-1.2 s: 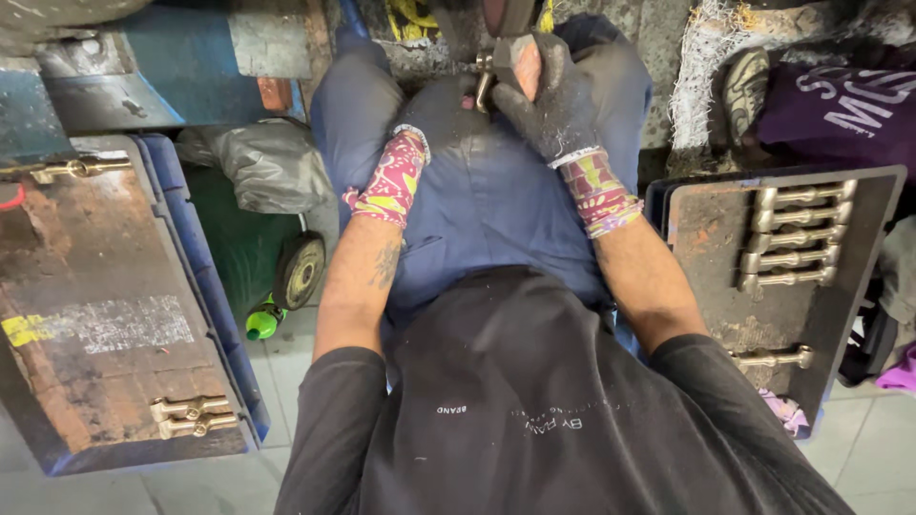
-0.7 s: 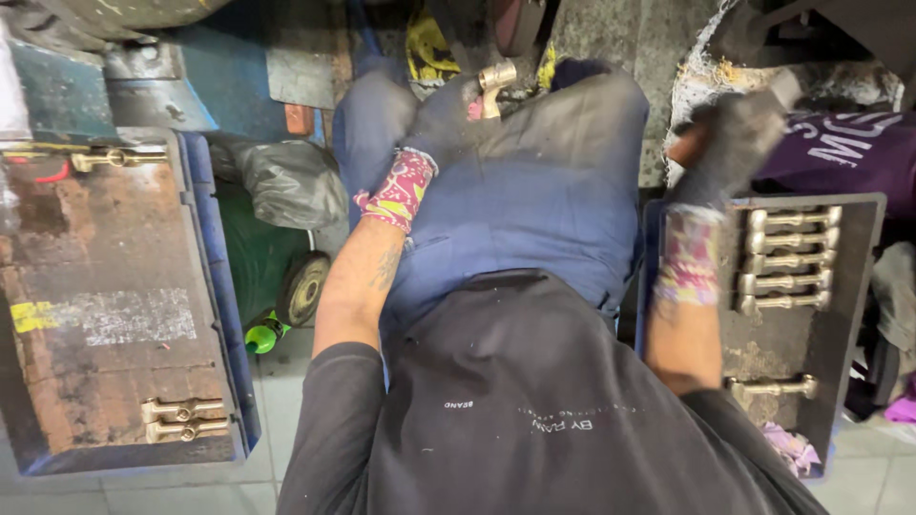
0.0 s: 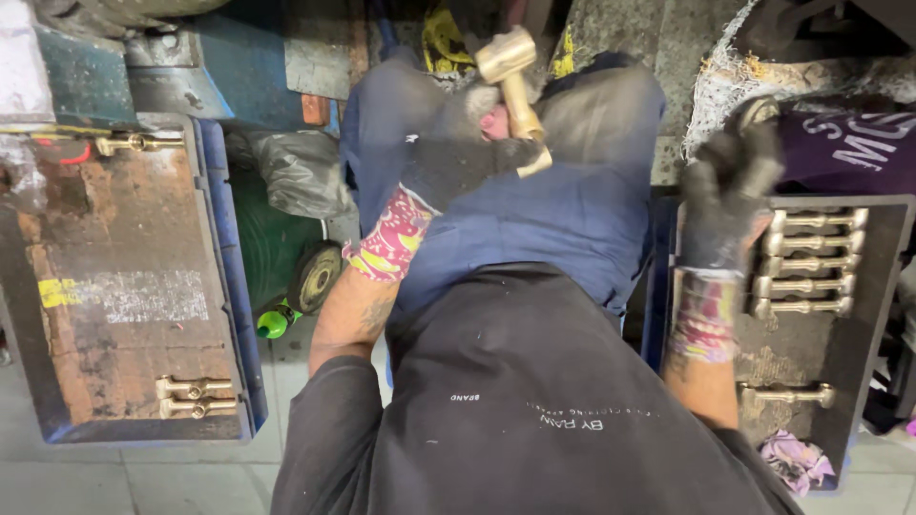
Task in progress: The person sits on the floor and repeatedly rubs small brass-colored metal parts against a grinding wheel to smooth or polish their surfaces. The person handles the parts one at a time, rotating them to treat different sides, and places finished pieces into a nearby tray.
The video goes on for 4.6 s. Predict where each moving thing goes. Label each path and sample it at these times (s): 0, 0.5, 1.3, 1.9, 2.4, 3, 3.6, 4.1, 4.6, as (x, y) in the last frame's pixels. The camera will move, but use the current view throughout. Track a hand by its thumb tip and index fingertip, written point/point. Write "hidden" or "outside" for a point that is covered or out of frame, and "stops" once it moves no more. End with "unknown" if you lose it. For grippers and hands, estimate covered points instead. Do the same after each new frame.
brass pipe fitting: (517, 103) (558, 122) (523, 79) (538, 83) (546, 87) (522, 79) (554, 86) (532, 85) (525, 101)
reddish polishing compound bar: (754, 222) (735, 229) stops
small pink rag: (494, 123) (492, 146) (508, 122) (524, 128) (530, 131) (511, 126) (537, 131) (521, 130) (512, 149)
left hand: (538, 137)/(533, 95) (506, 124)/(514, 97) (528, 100)/(522, 115) (547, 99)/(533, 115) (555, 104)/(543, 119) (532, 93)/(522, 111) (562, 105)/(543, 124) (542, 101)/(532, 119) (527, 120)/(530, 126)
right hand: (693, 172)/(745, 139) (542, 159)/(535, 144) (528, 101)/(541, 87) (538, 104)/(560, 99) (542, 109)/(566, 101) (524, 101)/(544, 92) (550, 103)/(571, 96) (535, 108)/(555, 95) (528, 130)/(552, 99)

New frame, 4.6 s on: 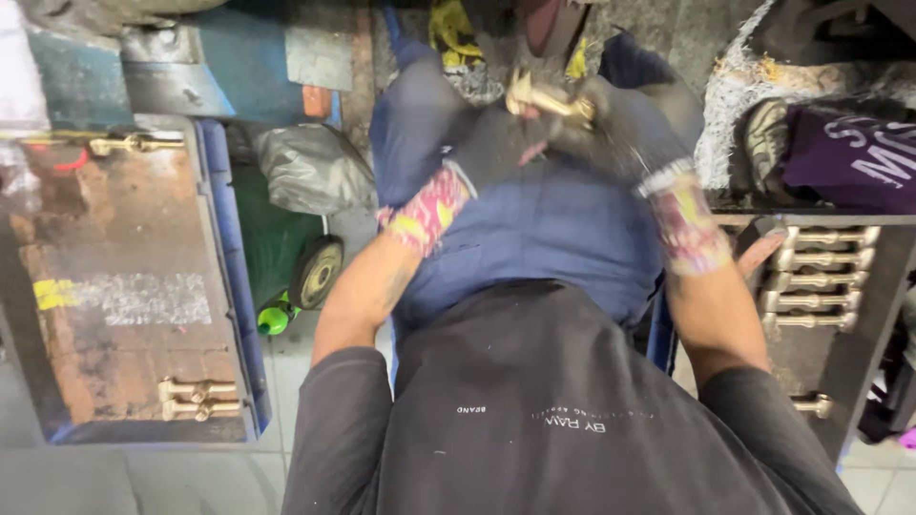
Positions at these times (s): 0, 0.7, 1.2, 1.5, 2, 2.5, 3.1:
brass pipe fitting: (548, 100) (633, 236) (568, 92) (555, 86) (562, 106) (557, 117) (549, 116)
small pink rag: (531, 149) (544, 144) (552, 140) (544, 136) (540, 121) (549, 99) (540, 97)
left hand: (549, 119)/(550, 125) (596, 163)/(641, 170) (575, 107)/(572, 124) (559, 104)/(569, 106) (563, 134)/(562, 105) (573, 113)/(559, 109) (562, 113)/(549, 120)
right hand: (552, 132)/(578, 100) (641, 262)/(682, 203) (577, 118)/(603, 99) (562, 112)/(598, 100) (559, 136)/(580, 110) (545, 132)/(549, 114) (535, 134)/(537, 117)

